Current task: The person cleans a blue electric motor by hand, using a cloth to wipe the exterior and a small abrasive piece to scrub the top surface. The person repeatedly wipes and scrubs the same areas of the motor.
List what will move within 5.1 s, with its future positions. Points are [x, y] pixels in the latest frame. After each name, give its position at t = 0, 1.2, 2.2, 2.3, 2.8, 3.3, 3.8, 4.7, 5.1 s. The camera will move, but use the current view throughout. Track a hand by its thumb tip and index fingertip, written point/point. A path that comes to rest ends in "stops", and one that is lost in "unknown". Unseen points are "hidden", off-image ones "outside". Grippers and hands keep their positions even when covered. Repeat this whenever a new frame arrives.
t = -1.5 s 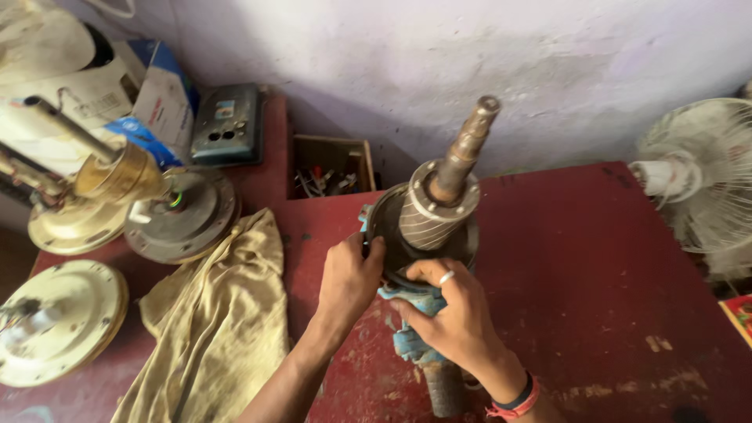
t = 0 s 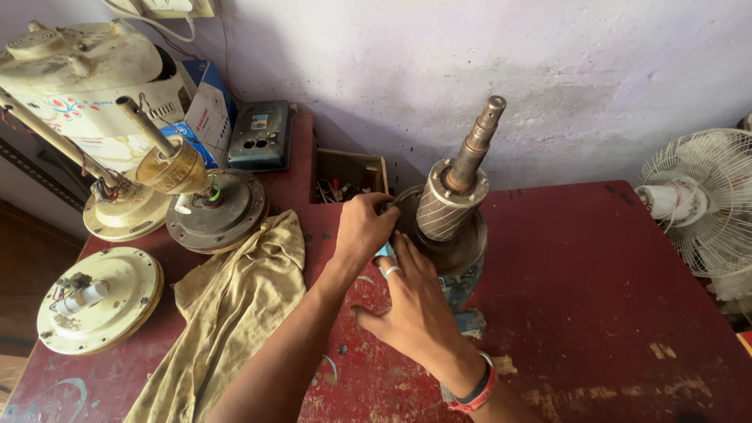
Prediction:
small dark sandpaper piece: [387, 207] [405, 190] [417, 191] [415, 193] [414, 196] [411, 195] [411, 191] [403, 198] [407, 193]
left hand: [393, 209]/[388, 199] [406, 190]/[403, 183] [417, 189]/[406, 198] [416, 189]/[413, 191] [412, 193]/[412, 190] [410, 191]/[407, 186] [414, 190]/[406, 190] [412, 196]/[404, 190] [409, 190]/[403, 190]
right hand: [357, 314]/[383, 247] [564, 287]/[567, 290] [554, 291]/[558, 298] [556, 286]/[557, 295] [458, 167]/[452, 165] [459, 172]/[456, 177] stops

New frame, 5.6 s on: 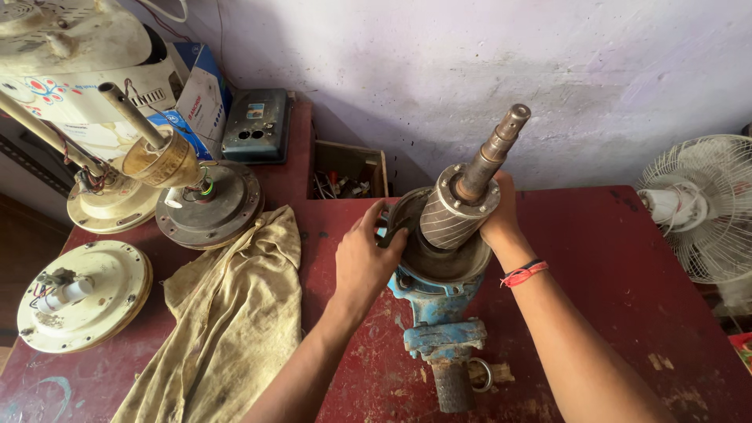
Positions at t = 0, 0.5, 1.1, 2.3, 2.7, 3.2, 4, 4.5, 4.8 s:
left hand: [403, 231]/[381, 200] [402, 233]/[381, 217] [411, 225]/[351, 179] [409, 239]/[358, 193] [410, 243]/[357, 197] [408, 233]/[349, 194] [409, 236]/[354, 189] [409, 231]/[351, 181] [405, 241]/[354, 194]

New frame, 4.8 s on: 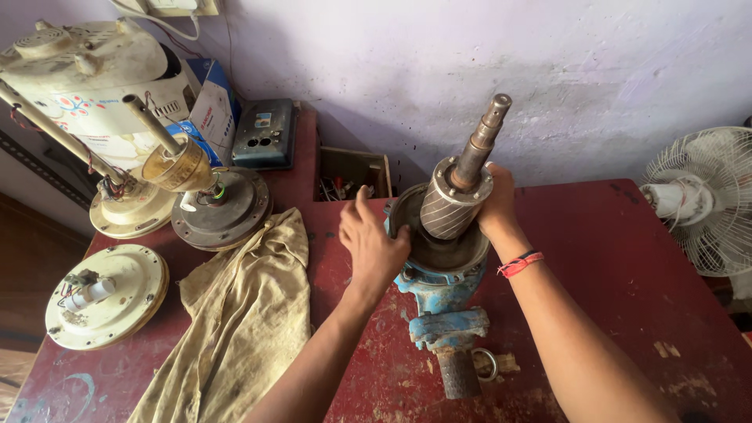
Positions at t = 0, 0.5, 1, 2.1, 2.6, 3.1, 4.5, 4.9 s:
small dark sandpaper piece: hidden [394, 236] [397, 218] [413, 287] [492, 263] [458, 279] [451, 300] [462, 278]
left hand: [407, 230]/[358, 186] [410, 272]/[417, 249] [387, 230]/[394, 218] [436, 281]/[425, 215] [407, 218]/[400, 191] [394, 218]/[408, 199] [393, 217]/[404, 213] [393, 218]/[404, 213]
right hand: [470, 171]/[470, 179] [469, 170]/[468, 177] [434, 234]/[437, 234] [426, 294]/[426, 275] [500, 266]/[496, 259] [480, 286]/[458, 276] [454, 288]/[451, 280] [465, 276]/[457, 269]

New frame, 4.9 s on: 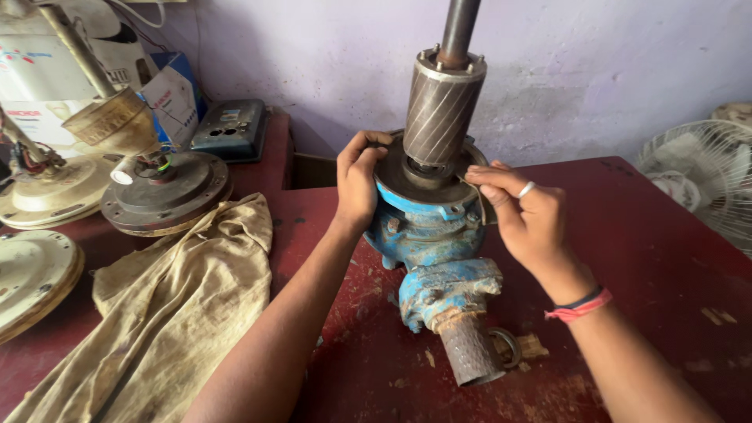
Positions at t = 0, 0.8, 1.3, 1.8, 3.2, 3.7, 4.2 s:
small dark sandpaper piece: [477, 197] [477, 179] [465, 190] [462, 184] [460, 182] [467, 186] [489, 187]
right hand: [480, 194]/[469, 186] [490, 190]/[480, 178] [494, 199]/[477, 185] stops

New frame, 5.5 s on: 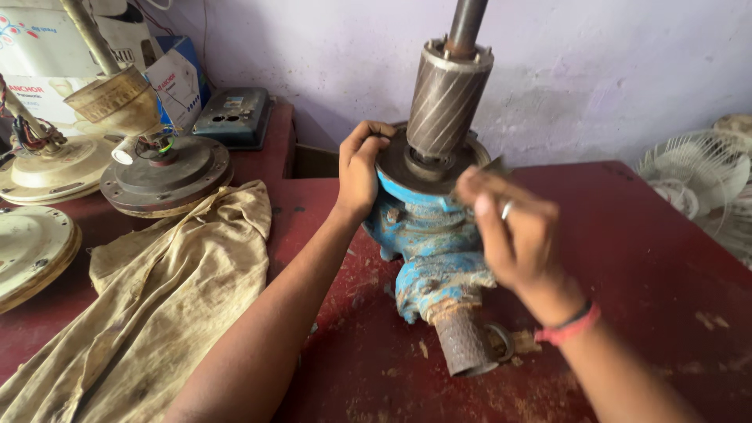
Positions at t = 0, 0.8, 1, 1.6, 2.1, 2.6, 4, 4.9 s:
small dark sandpaper piece: [484, 174] [484, 179] [482, 174] [482, 164] [468, 184] [476, 176] [467, 174] [475, 178]
right hand: [485, 190]/[468, 181] [474, 197]/[458, 187] [489, 182]/[475, 173] [469, 204]/[452, 192] [470, 205]/[455, 189] [488, 191]/[475, 178] [482, 177]/[474, 164] [483, 163]/[498, 171]

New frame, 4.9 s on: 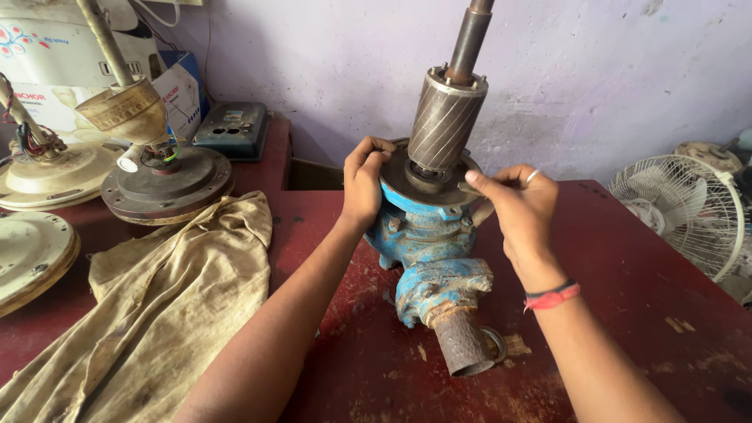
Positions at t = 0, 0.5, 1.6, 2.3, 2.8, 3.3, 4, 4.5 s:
small dark sandpaper piece: [470, 187] [473, 180] [469, 162] [466, 162] [465, 162] [470, 174] [468, 167] [464, 167]
right hand: [478, 173]/[491, 181] [473, 171]/[483, 176] [473, 163]/[487, 167] [468, 159]/[484, 163] [468, 163]/[483, 166] [470, 170]/[483, 176] [469, 163]/[499, 148] [462, 164]/[493, 145]

